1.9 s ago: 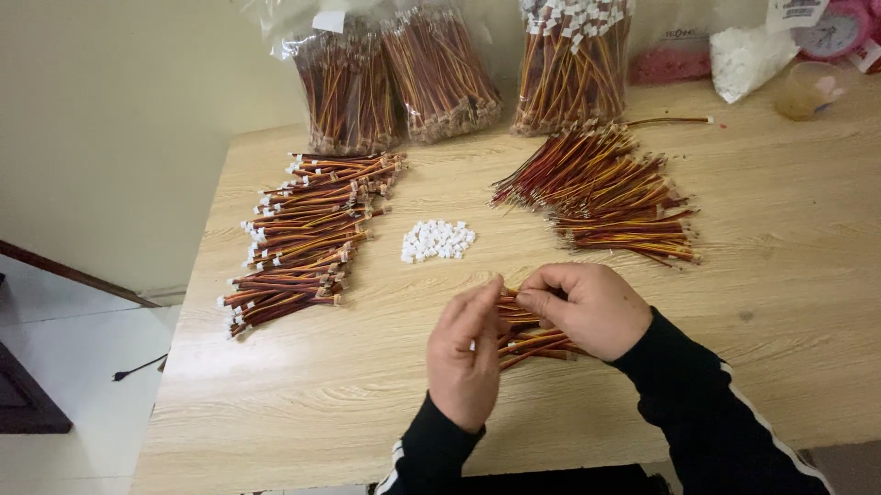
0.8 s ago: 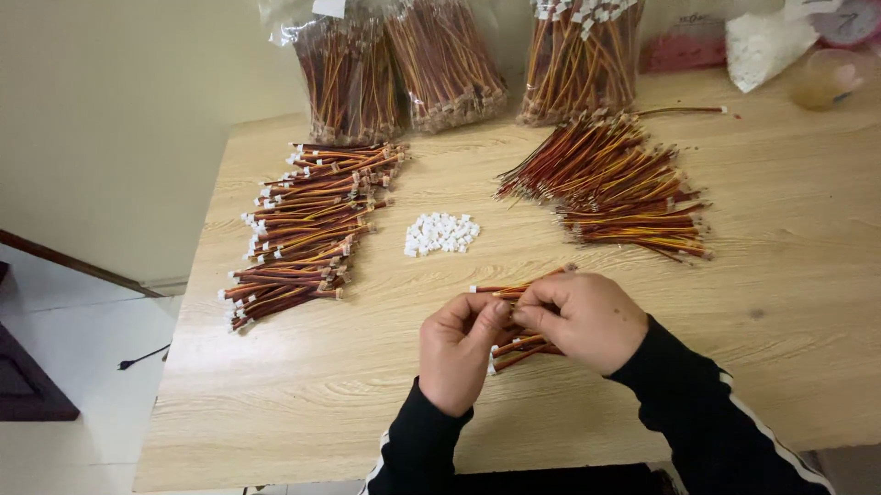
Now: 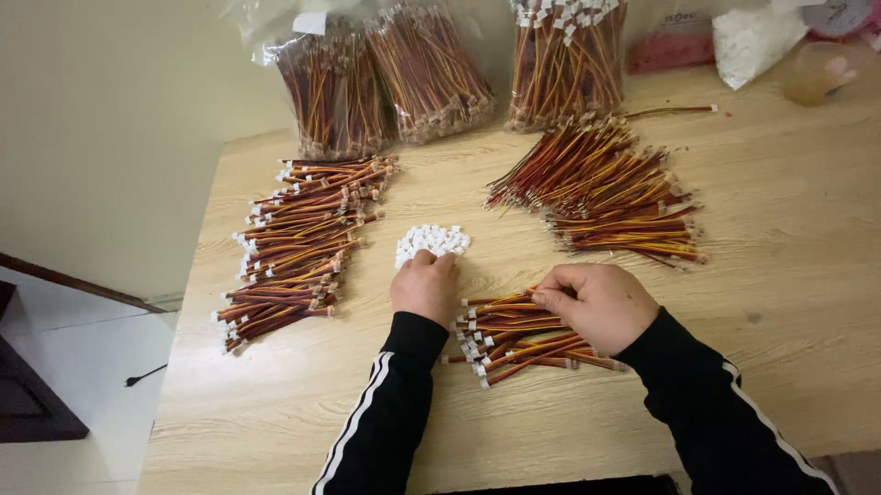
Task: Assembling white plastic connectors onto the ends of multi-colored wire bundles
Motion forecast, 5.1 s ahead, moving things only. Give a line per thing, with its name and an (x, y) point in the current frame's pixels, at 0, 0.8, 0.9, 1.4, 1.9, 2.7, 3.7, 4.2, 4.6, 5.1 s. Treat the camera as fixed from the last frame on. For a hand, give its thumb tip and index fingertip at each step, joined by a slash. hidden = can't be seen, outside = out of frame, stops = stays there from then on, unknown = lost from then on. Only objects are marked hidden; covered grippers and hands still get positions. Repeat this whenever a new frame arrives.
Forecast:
red, orange and yellow wire bundle: (567, 297) (549, 316) (548, 321) stops
small white plastic connector: hidden (477, 308) (485, 317) (493, 328) (496, 333) (496, 331) stops
left hand: (454, 271)/(451, 260) (475, 314)/(473, 302) (481, 324)/(483, 311) (483, 330)/(490, 317) (489, 338)/(492, 324) (492, 337)/(495, 321) (493, 337)/(494, 323) (497, 335)/(498, 322) (493, 333)/(494, 319) (492, 330)/(496, 321)
right hand: (539, 293)/(540, 301) (525, 320)/(527, 330) (524, 328)/(526, 338) (520, 336)/(529, 346) (517, 336)/(530, 345) (516, 332)/(526, 343) (515, 337)/(527, 339) (516, 334)/(524, 336) stops

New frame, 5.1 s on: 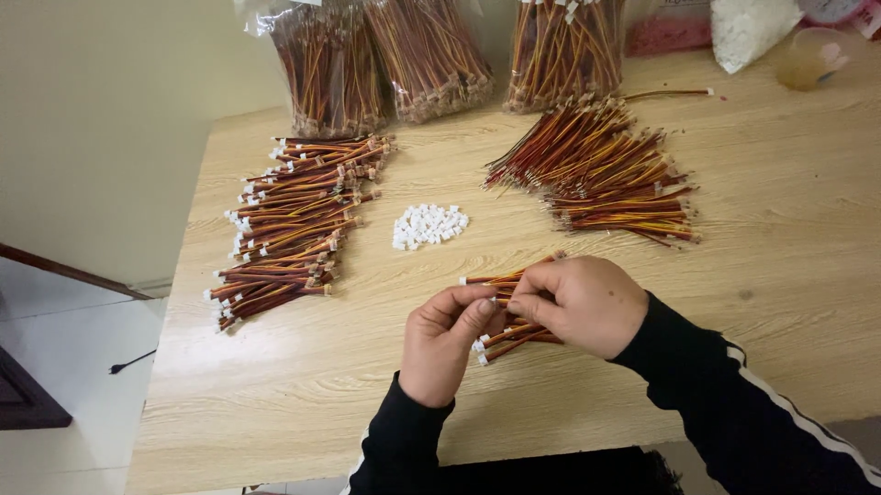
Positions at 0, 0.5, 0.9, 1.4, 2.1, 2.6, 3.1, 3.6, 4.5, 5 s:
red, orange and yellow wire bundle: (548, 300) (548, 298) (549, 302) (548, 301) (551, 306) (555, 306) (557, 300) (553, 281) (601, 267) (606, 276)
small white plastic connector: (493, 300) (494, 295) (496, 299) (495, 299) (499, 301) (499, 302) (498, 296) (462, 284) (492, 289) (490, 289)
left hand: (492, 304)/(496, 295) (490, 297)/(495, 288) (493, 301)/(498, 290) (487, 301)/(493, 292) (490, 303)/(497, 293) (492, 301)/(497, 293) (494, 299)/(498, 293) (454, 283)/(458, 282) (486, 295)/(489, 291) (487, 295)/(485, 293)
right hand: (513, 304)/(520, 312) (512, 301)/(522, 311) (515, 308)/(520, 311) (510, 306)/(517, 308) (513, 313)/(520, 319) (518, 320)/(520, 319) (512, 307)/(523, 318) (516, 342)/(515, 343) (515, 298)/(507, 292) (512, 299)/(499, 304)

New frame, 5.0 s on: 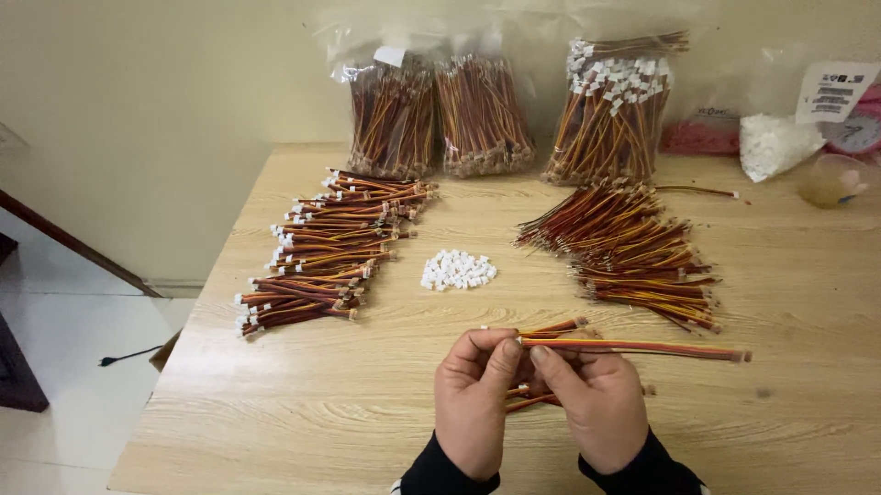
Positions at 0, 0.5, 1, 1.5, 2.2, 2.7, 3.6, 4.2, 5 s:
red, orange and yellow wire bundle: (633, 346) (641, 349) (640, 345) (559, 345) (574, 364) (577, 368) (571, 356) (575, 366) (589, 343)
small white plastic connector: (519, 340) (521, 342) (520, 337) (512, 335) hidden hidden (525, 347) (528, 354) (500, 333)
left hand: (515, 345)/(513, 342) (517, 346)/(517, 344) (515, 342)/(515, 342) (507, 341)/(510, 333) (529, 356)/(530, 345) (528, 353)/(532, 345) (525, 341)/(532, 336) (523, 351)/(528, 345) (492, 330)/(494, 328)
right hand: (538, 353)/(525, 356) (538, 354)/(527, 348) (535, 350)/(524, 348) (552, 350)/(553, 336) (541, 364)/(542, 376) (541, 359)/(537, 369) (533, 365)/(531, 366) (540, 366)/(540, 372) (538, 387)/(531, 381)

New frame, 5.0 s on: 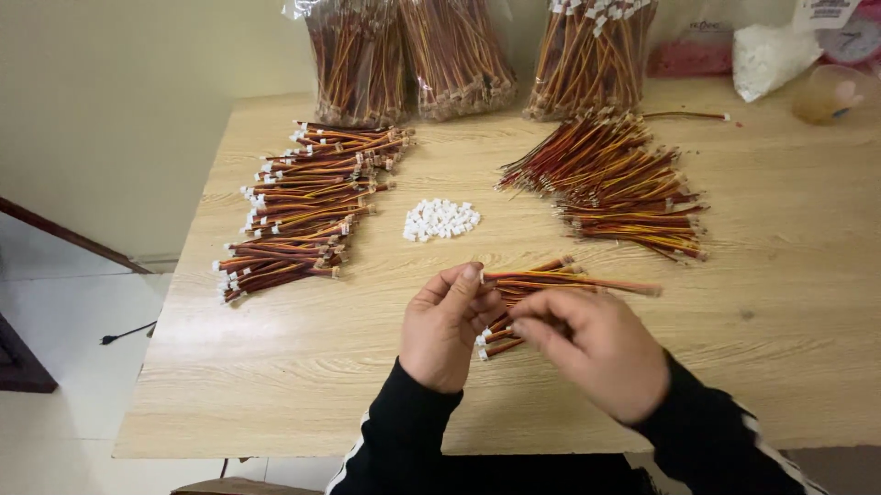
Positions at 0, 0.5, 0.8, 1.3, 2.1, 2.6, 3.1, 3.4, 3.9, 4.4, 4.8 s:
red, orange and yellow wire bundle: (571, 279) (590, 247) (588, 249) (593, 258) (609, 258) (601, 256) (607, 263) (617, 294) (614, 257) (613, 267) (631, 275)
small white plastic connector: (482, 276) (498, 281) (499, 284) (495, 282) (496, 282) (500, 285) stops
left hand: (473, 274)/(476, 272) (492, 286)/(493, 282) (491, 287)/(494, 283) (486, 285)/(489, 279) (485, 285)/(490, 280) (492, 288)/(494, 286) (493, 283)/(500, 273) (490, 283)/(502, 279) (500, 293)/(504, 280) (501, 296)/(503, 289) (498, 290)/(502, 279)
right hand: (519, 326)/(513, 320) (517, 282)/(518, 290) (518, 285)/(513, 289) (517, 288)/(506, 290) (517, 294)/(509, 276) (517, 291)/(513, 296) (523, 291)/(520, 290) (519, 300)/(519, 304) (520, 296)/(515, 294) (517, 296)/(517, 302) (533, 300)/(517, 288)

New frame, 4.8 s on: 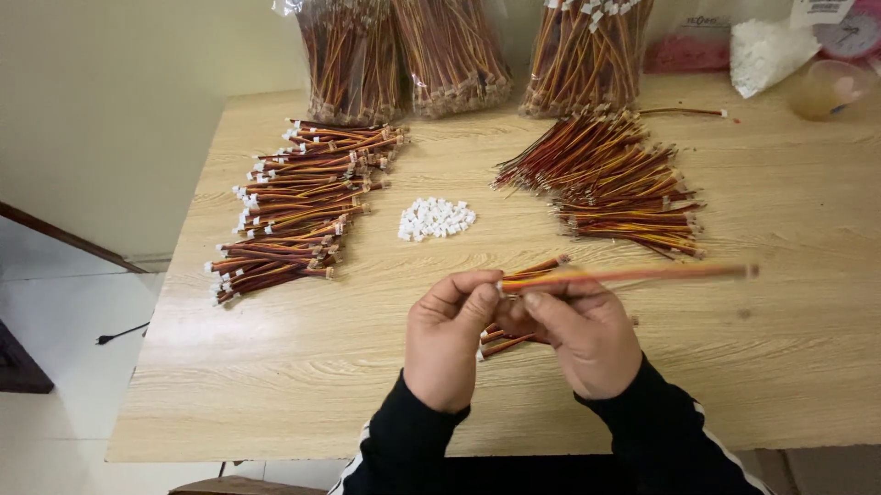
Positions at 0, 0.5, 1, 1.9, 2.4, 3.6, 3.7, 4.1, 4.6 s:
red, orange and yellow wire bundle: (626, 275) (615, 251) (622, 258) (617, 253) (616, 265) (623, 284) (619, 287) (597, 276) (575, 269)
small white plastic connector: (500, 286) (499, 286) (500, 289) (503, 290) (501, 291) (502, 288) (499, 289) (496, 286) (493, 309)
left hand: (493, 290)/(497, 279) (490, 289)/(495, 278) (492, 292)/(496, 281) (492, 291)/(501, 282) (494, 294)/(499, 285) (496, 294)/(498, 287) (494, 295)/(496, 286) (493, 287)/(497, 275) (471, 274)/(485, 265)
right hand: (528, 300)/(512, 288) (525, 300)/(523, 292) (523, 301)/(512, 288) (523, 299)/(516, 296) (517, 299)/(509, 297) (510, 294)/(506, 301) (509, 296)/(509, 301) (530, 289)/(529, 278) (594, 250)/(582, 260)

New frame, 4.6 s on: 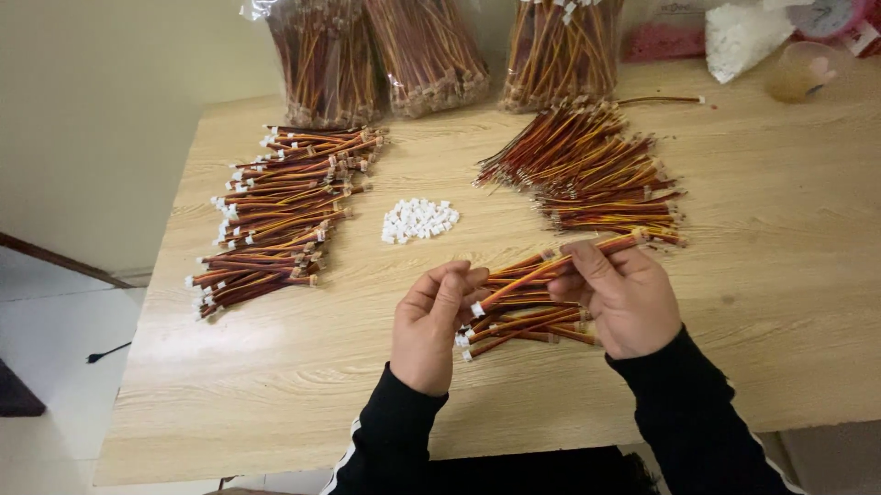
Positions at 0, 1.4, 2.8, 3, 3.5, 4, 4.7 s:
bunch of wires with white connectors: (520, 313) (520, 313) (520, 313) (520, 313) (520, 313) (499, 309) (410, 293)
red, orange and yellow wire bundle: hidden (633, 231) (590, 155) (525, 188) (461, 196) (388, 259) (289, 345)
splayed orange, red and black wire bundle: hidden hidden (582, 247) (560, 258) stops
left hand: (454, 275)/(469, 265) (473, 291)/(469, 274) (502, 228)/(485, 183) (532, 206)/(525, 157) (465, 198)/(476, 192) (384, 269)/(394, 263) (283, 356)/(301, 348)
right hand: (576, 245)/(564, 256) (664, 244)/(667, 234) (592, 148)/(591, 131) (549, 183)/(544, 163) (562, 204)/(564, 162) (518, 356)/(494, 265) (452, 310)/(434, 287)

